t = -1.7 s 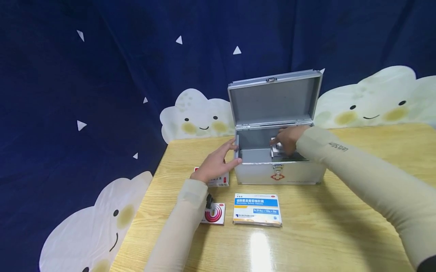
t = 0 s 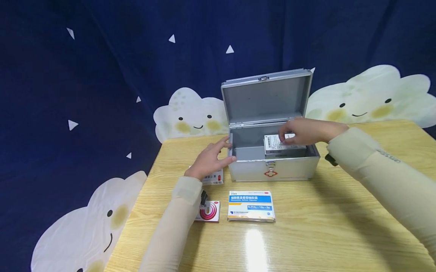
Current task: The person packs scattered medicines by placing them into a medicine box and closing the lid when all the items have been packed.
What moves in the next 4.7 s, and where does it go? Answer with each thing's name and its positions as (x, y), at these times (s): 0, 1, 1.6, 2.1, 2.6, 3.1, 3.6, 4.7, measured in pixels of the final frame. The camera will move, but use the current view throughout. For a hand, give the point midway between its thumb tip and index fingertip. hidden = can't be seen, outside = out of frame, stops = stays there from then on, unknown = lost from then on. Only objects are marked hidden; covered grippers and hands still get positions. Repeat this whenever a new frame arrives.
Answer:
right hand: (283, 143) (277, 172) (256, 196) (243, 203) (240, 207) (239, 211) (243, 211) (244, 212)

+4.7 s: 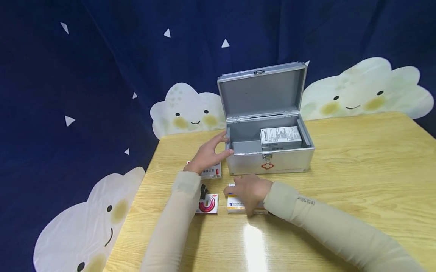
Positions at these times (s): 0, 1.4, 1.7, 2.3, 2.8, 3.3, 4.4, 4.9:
blue and white medicine box with yellow stripe: (250, 199) (274, 193) (277, 191) (284, 180) (298, 162) (300, 140) (282, 140) (273, 136)
right hand: (241, 205) (264, 193) (268, 191) (274, 182) (285, 163) (288, 142) (270, 143) (261, 138)

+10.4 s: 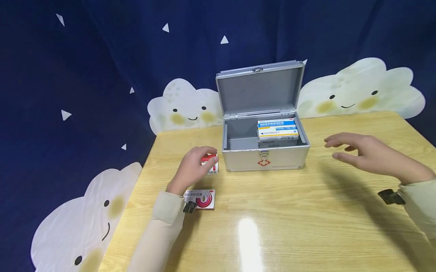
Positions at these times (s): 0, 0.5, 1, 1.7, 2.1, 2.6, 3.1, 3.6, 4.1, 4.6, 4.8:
white medicine box with red rings: (198, 199) (198, 199) (198, 199) (198, 199) (198, 199) (200, 201) (199, 202) (199, 201) (202, 201) (199, 186) (199, 188)
left hand: (219, 155) (214, 176) (207, 187) (205, 197) (208, 199) (209, 201) (208, 201) (209, 205) (212, 204) (210, 184) (211, 184)
right hand: (330, 150) (301, 134) (300, 133) (299, 136) stops

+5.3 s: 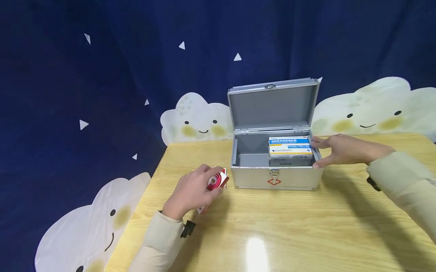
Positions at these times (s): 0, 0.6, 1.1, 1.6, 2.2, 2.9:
white medicine box with red rings: (210, 190) (211, 183) (213, 182) (219, 162) (226, 153) hidden
left hand: (223, 180) (222, 170) (223, 167) (228, 147) (236, 138) unknown

